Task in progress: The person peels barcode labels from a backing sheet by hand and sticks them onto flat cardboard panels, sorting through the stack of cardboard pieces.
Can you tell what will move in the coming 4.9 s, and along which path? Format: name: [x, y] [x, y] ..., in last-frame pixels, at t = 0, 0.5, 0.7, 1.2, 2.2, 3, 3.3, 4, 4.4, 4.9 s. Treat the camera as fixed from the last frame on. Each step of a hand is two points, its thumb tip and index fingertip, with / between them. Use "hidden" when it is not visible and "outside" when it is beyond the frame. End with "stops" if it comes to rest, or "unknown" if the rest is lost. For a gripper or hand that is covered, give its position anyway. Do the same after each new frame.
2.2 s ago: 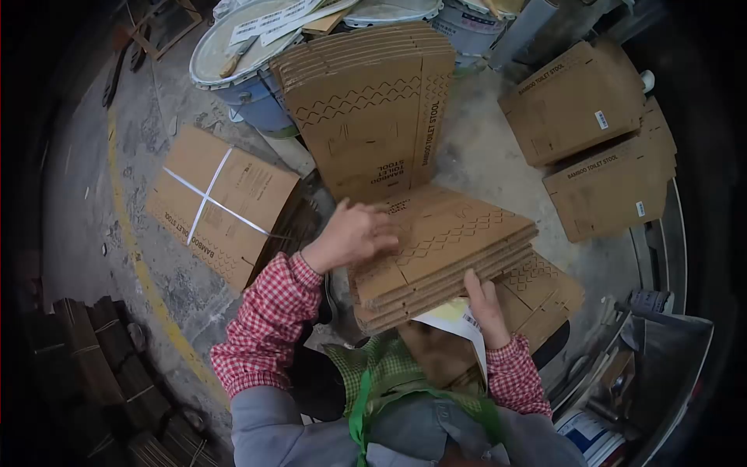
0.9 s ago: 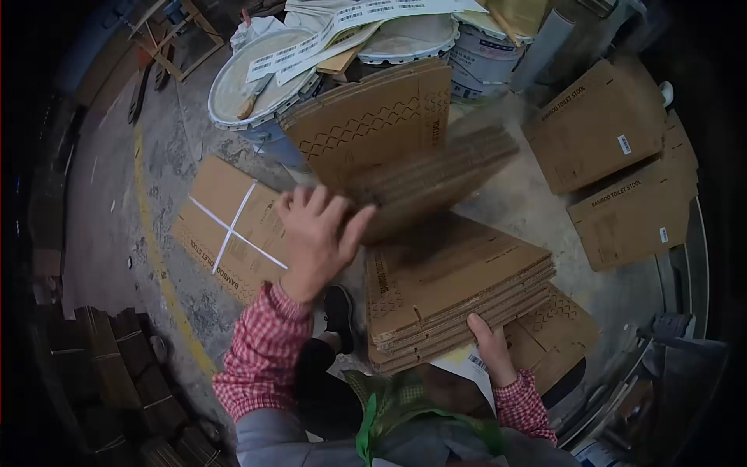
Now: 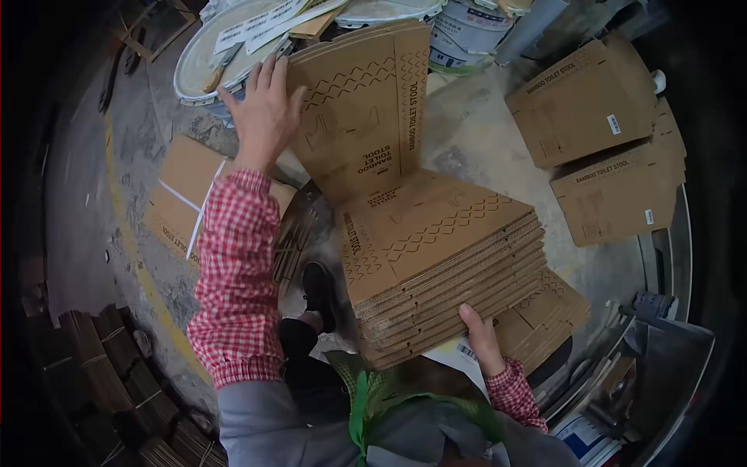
stack of flat cardboard boxes: [444, 257] [436, 254] [439, 257] [433, 254] [438, 257] [449, 257] [451, 271] [458, 278] stops
flat cardboard box: hidden hidden hidden hidden hidden [443, 212] [451, 180] [397, 136] [402, 141] [373, 98]
small bunch of flat cardboard boxes: [362, 111] [355, 115] [362, 125] [343, 120] [344, 136] [364, 109] stops
left hand: [300, 90]/[283, 61] [304, 100]/[292, 76] [314, 115]/[300, 96] [306, 99]/[293, 81] [308, 110]/[296, 94] [415, 284]/[415, 249] [388, 209]/[385, 198] [333, 101]/[316, 105] [352, 117]/[329, 108] [152, 263]/[147, 234]
right hand: [462, 308]/[462, 288] [462, 309]/[463, 291] [462, 309]/[464, 290] [466, 310]/[470, 291] [469, 316]/[478, 299] [458, 307]/[458, 284] [460, 307]/[457, 287] [464, 310]/[458, 291] [465, 308]/[460, 287] [459, 297]/[449, 282]

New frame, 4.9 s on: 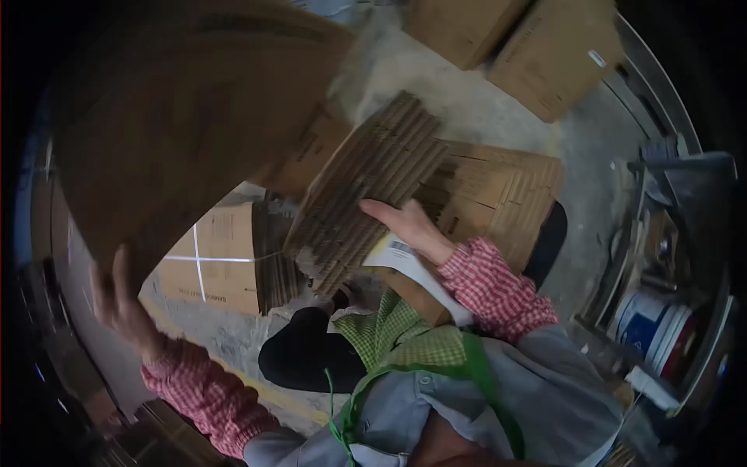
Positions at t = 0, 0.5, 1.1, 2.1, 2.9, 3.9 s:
stack of flat cardboard boxes: [364, 187] [328, 181] [313, 221] hidden [329, 173] [353, 157]
barcode label sheet: [403, 257] [409, 223] [399, 196] [467, 291] [462, 299] hidden
flat cardboard box: [187, 117] [121, 259] [247, 277] [256, 209] [445, 208] [472, 224]
left hand: [119, 252]/[116, 242] [119, 401]/[109, 383] [159, 394]/[143, 378] [209, 362]/[193, 337] [297, 258]/[290, 243] [317, 224]/[286, 204]
right hand: [365, 204]/[367, 199] [344, 192]/[353, 197] [330, 173]/[341, 169] [348, 198]/[340, 176] [449, 156]/[417, 149] [485, 127]/[463, 128]

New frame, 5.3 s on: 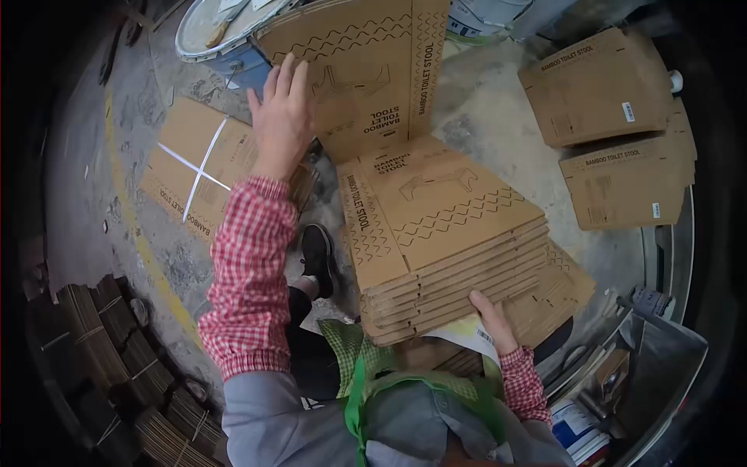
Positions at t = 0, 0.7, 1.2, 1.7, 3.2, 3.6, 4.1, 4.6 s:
stack of flat cardboard boxes: [444, 233] [445, 235] [451, 254] [458, 281] [467, 270] [471, 265] [466, 269] [450, 231]
small bunch of flat cardboard boxes: [362, 70] [373, 72] [413, 152] [421, 187] [422, 176] [431, 170] [458, 77] [367, 24]
left hand: [309, 102]/[303, 68] [306, 50]/[298, 17] [355, 199]/[370, 173] [374, 257]/[377, 228] [342, 166]/[342, 189] [370, 157]/[376, 160] [348, 44]/[339, 11] [345, 92]/[329, 74]

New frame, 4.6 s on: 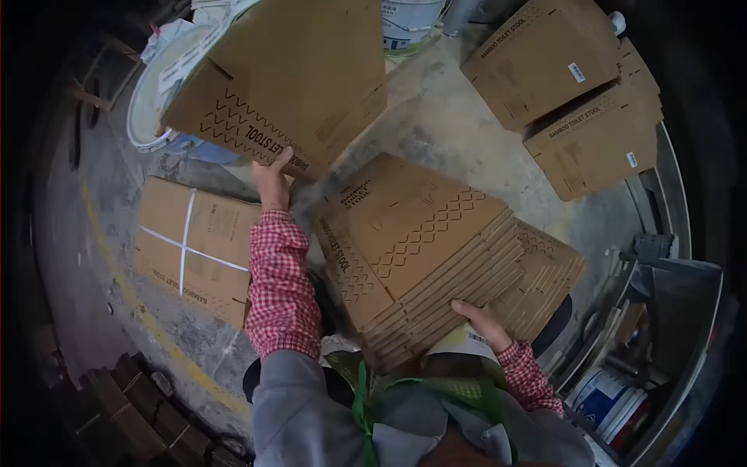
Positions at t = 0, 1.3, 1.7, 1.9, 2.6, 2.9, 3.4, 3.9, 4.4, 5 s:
stack of flat cardboard boxes: [418, 251] [439, 279] [437, 278] [437, 278] [441, 277] [421, 259] [408, 255] [422, 258] stops
flat cardboard box: hidden hidden hidden hidden hidden hidden hidden [331, 119] [314, 123] [346, 145]
left hand: [287, 149]/[270, 135] [277, 125]/[262, 134] [263, 115]/[246, 125] [267, 118]/[246, 123] [355, 211]/[334, 192] [408, 282]/[383, 242] [401, 268]/[373, 221] [278, 132]/[264, 110] [266, 116]/[254, 98] [316, 186]/[325, 154]
right hand: [454, 304]/[452, 283] [451, 289]/[435, 273] [449, 294]/[435, 275] [450, 295]/[436, 275] [448, 294]/[439, 269] [446, 295]/[439, 265] [444, 295]/[442, 266] [447, 296]/[440, 272] stops

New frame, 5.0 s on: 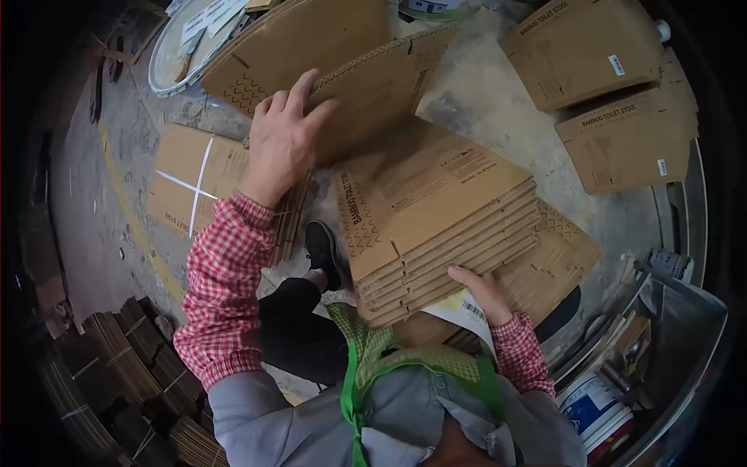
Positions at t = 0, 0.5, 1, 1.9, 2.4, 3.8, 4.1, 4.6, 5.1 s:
stack of flat cardboard boxes: [434, 219] [457, 233] [456, 225] [437, 219] [437, 217] [429, 208] [428, 204] [437, 222] [518, 214]
barcode label sheet: [466, 313] [467, 311] [469, 313] [464, 309] [466, 311] [467, 307] [536, 256] [529, 287] [668, 282]
flat cardboard box: [368, 96] [433, 156] [414, 97] [389, 89] [216, 21] [315, 66] [289, 44] stops
left hand: [333, 134]/[345, 103] [408, 250]/[389, 175] [326, 119]/[325, 109] [365, 86]/[366, 67] [172, 197]/[147, 175] [306, 141]/[296, 137] [334, 175]/[343, 180] [338, 196]/[354, 199] [303, 78]/[318, 38]
right hand: [453, 270]/[448, 242] [454, 266]/[448, 237] [456, 269]/[450, 241] [451, 269]/[446, 243] [454, 269]/[451, 237] [459, 265]/[459, 239] [552, 181]/[519, 178] [490, 134]/[477, 137] [694, 193]/[653, 139]

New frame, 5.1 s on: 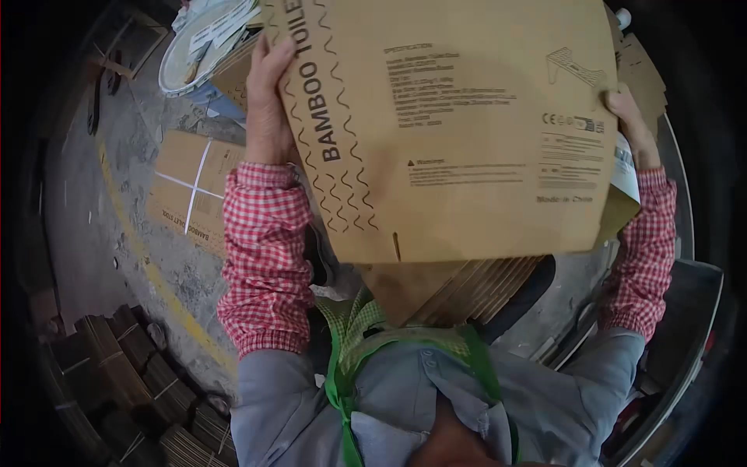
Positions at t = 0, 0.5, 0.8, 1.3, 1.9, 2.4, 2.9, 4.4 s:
stack of flat cardboard boxes: [449, 134] [365, 120] [351, 118] [358, 143] [364, 142] [374, 159] [374, 149] [395, 163]
barcode label sheet: [622, 187] [455, 132] [444, 133] [446, 139] [446, 141] [467, 162] [463, 148] [478, 167]
left hand: [295, 53]/[305, 36] [330, 193]/[313, 168] [257, 184]/[268, 167] [232, 116]/[239, 114] [226, 133]/[233, 125] [261, 129]/[239, 104] [310, 181]/[262, 127] [370, 193]/[363, 155]
right hand: [609, 93]/[570, 75] [429, 111]/[421, 94] [434, 92]/[427, 90] [434, 79]/[427, 69] [441, 79]/[431, 67] [462, 101]/[452, 92] [439, 86]/[445, 73] [460, 115]/[459, 100]

